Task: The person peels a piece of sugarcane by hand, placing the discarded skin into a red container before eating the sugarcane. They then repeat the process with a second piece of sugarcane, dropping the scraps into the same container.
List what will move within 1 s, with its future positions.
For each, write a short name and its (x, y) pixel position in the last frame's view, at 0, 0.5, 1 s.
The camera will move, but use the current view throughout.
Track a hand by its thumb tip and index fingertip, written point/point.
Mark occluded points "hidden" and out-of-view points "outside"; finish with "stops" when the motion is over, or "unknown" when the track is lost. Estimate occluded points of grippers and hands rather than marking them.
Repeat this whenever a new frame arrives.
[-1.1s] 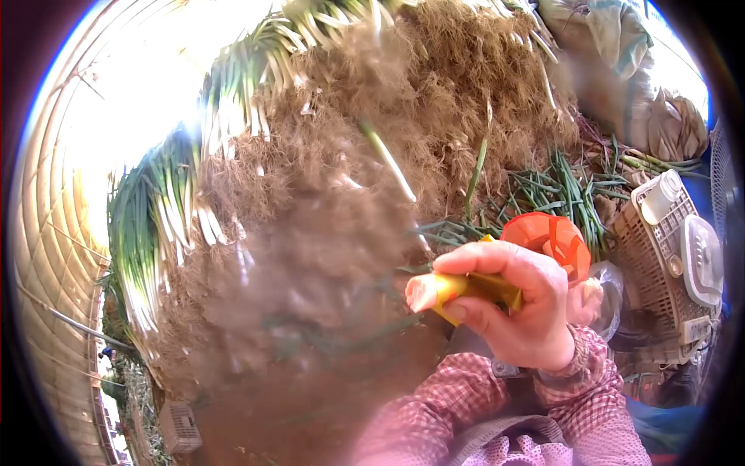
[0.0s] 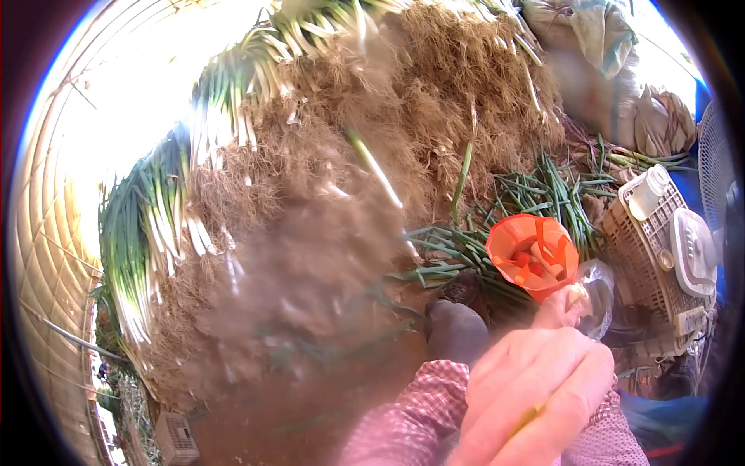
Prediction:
sugarcane piece with yellow peel: (530, 417) (516, 378) (709, 246)
small pale peeled sugarcane piece: (576, 294) (575, 272) (570, 236)
left hand: (587, 299)/(583, 300) (578, 295)/(577, 292) (587, 241)/(594, 233)
right hand: outside (520, 403)/(521, 340) (724, 265)/(725, 218)

